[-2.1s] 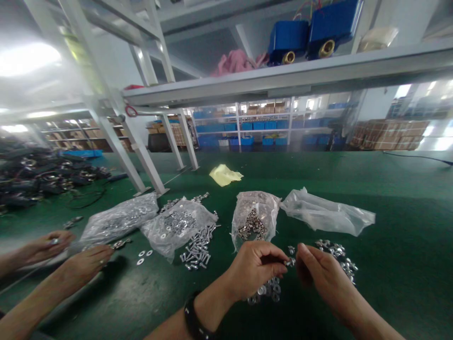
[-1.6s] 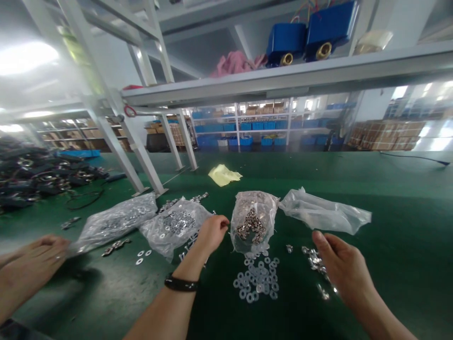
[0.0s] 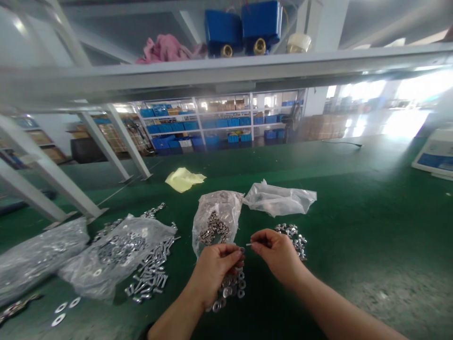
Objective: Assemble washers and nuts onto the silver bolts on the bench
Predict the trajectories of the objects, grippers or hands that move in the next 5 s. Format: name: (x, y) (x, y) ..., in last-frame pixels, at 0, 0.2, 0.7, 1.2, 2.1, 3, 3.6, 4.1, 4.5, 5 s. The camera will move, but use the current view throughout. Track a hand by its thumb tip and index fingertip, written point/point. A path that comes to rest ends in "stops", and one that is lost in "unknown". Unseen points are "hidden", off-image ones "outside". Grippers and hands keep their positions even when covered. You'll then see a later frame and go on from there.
silver bolt: (250, 245) (249, 245) (244, 247) (243, 251) (248, 245) (244, 249) (241, 252) (241, 255) (244, 259) (241, 257)
small silver nut: hidden hidden hidden hidden hidden (233, 245) (236, 250) (237, 254) stops
left hand: (242, 251)/(244, 253) (243, 253)/(245, 254) (240, 251)/(243, 252) (243, 256)/(240, 251) (211, 233)/(211, 238) (235, 249)/(233, 241) (238, 260)/(235, 248) (240, 262)/(237, 253) (243, 265)/(241, 257) (241, 262)/(239, 256)
right hand: (254, 245)/(252, 240) (253, 246)/(250, 241) (251, 248)/(249, 244) (249, 253)/(246, 249) (253, 243)/(251, 243) (250, 249)/(248, 246) (246, 256)/(247, 251) (247, 256)/(247, 253) (248, 250)/(245, 256) (248, 252)/(249, 267)

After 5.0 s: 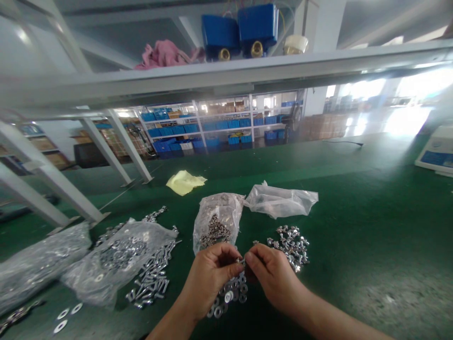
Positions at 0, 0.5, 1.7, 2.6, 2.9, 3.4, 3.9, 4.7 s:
silver bolt: (242, 261) (242, 256) (244, 257) (243, 257) (244, 258) (244, 257) (246, 260) (265, 270)
left hand: (242, 267)/(240, 260) (240, 261)/(238, 253) (241, 259)/(241, 252) (241, 258)/(241, 251) (240, 259)/(240, 251) (242, 260)/(242, 254) (241, 263)/(242, 256) (178, 245)/(179, 244)
right hand: (248, 256)/(250, 271) (250, 260)/(246, 260) (252, 251)/(252, 269) (248, 260)/(251, 268) (247, 261)/(250, 267) (250, 256)/(252, 270) (251, 255)/(253, 275) (260, 239)/(269, 262)

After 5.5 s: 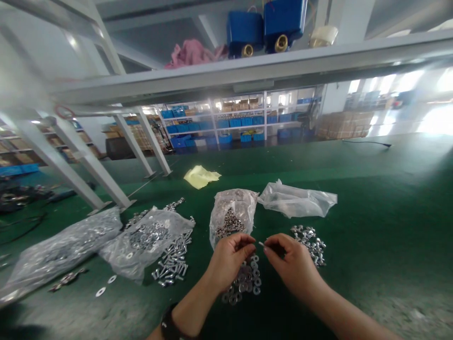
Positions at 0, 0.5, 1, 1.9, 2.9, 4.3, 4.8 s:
flat washer: hidden hidden (253, 246) (264, 245) (259, 247) (260, 251) hidden
left hand: (255, 247)/(257, 243) (249, 258)/(253, 256) (254, 248)/(253, 248) (257, 249)/(252, 235) (232, 235)/(235, 234) (258, 253)/(259, 248) (259, 252)/(261, 250)
right hand: (268, 249)/(266, 248) (271, 245)/(270, 244) (268, 251)/(265, 250) (267, 250)/(260, 239) (265, 253)/(259, 247) (265, 257)/(264, 254) (267, 254)/(264, 254)

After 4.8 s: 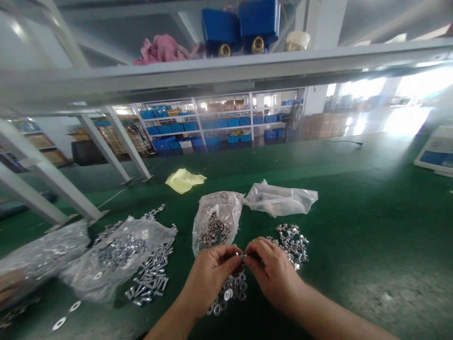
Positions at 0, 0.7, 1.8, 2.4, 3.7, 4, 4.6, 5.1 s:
left hand: (242, 257)/(246, 255) (241, 261)/(245, 262) (242, 261)/(242, 258) (242, 262)/(244, 257) (241, 258)/(240, 254) (238, 254)/(239, 252) (235, 253)/(238, 246) (235, 253)/(237, 248)
right hand: (250, 259)/(248, 259) (248, 260)/(248, 263) (248, 261)/(247, 263) (248, 261)/(248, 267) (245, 261)/(245, 268) (246, 259)/(244, 263) stops

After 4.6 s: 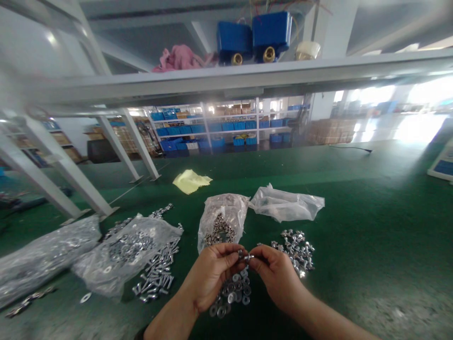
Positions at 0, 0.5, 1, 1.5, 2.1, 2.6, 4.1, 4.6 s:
silver bolt: (249, 257) (248, 259) (248, 259) (249, 259) (252, 254) (251, 259) (245, 264) (247, 267)
small silver nut: (241, 254) (241, 253) (241, 251) (215, 231) (194, 215) (193, 226) stops
left hand: (241, 255)/(243, 249) (241, 255)/(242, 250) (241, 256)/(241, 250) (208, 231)/(206, 227) (196, 219)/(197, 217) (219, 242)/(219, 243) (245, 271)/(243, 264) (248, 273)/(245, 267)
right hand: (253, 260)/(248, 261) (252, 261)/(249, 264) (251, 261)/(248, 265) (252, 262)/(249, 266) (255, 257)/(251, 259) (254, 260)/(251, 265) (251, 264)/(251, 271) (253, 257)/(259, 278)

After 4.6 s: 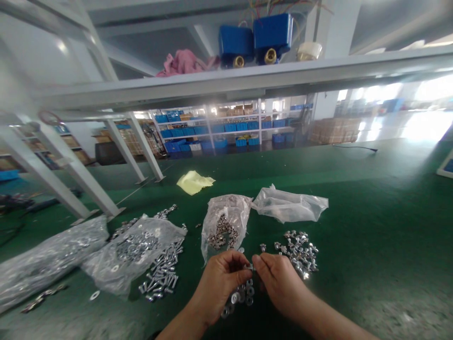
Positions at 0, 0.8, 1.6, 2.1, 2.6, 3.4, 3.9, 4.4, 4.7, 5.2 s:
silver bolt: (251, 267) (251, 272) (267, 276) hidden hidden hidden hidden hidden hidden hidden
silver bolt: hidden hidden hidden (237, 254) (254, 254) (250, 259) (249, 264) (248, 264) (249, 266) (246, 269)
flat washer: hidden hidden hidden hidden hidden (243, 257) (245, 263) (213, 238) (186, 231) hidden
left hand: (251, 273)/(248, 268) (251, 279)/(247, 270) (179, 256)/(178, 256) (237, 266)/(239, 266) (243, 260)/(245, 260) (244, 256)/(246, 259) (247, 263)/(246, 263) (213, 238)/(211, 234) (185, 234)/(184, 231) (175, 238)/(174, 237)
right hand: (256, 258)/(262, 278) (254, 260)/(260, 286) (270, 245)/(277, 265) (254, 269)/(245, 257) (261, 256)/(258, 254) (260, 263)/(256, 260) (257, 266)/(253, 267) (256, 267)/(253, 268) (255, 268)/(253, 268) (251, 271)/(251, 269)

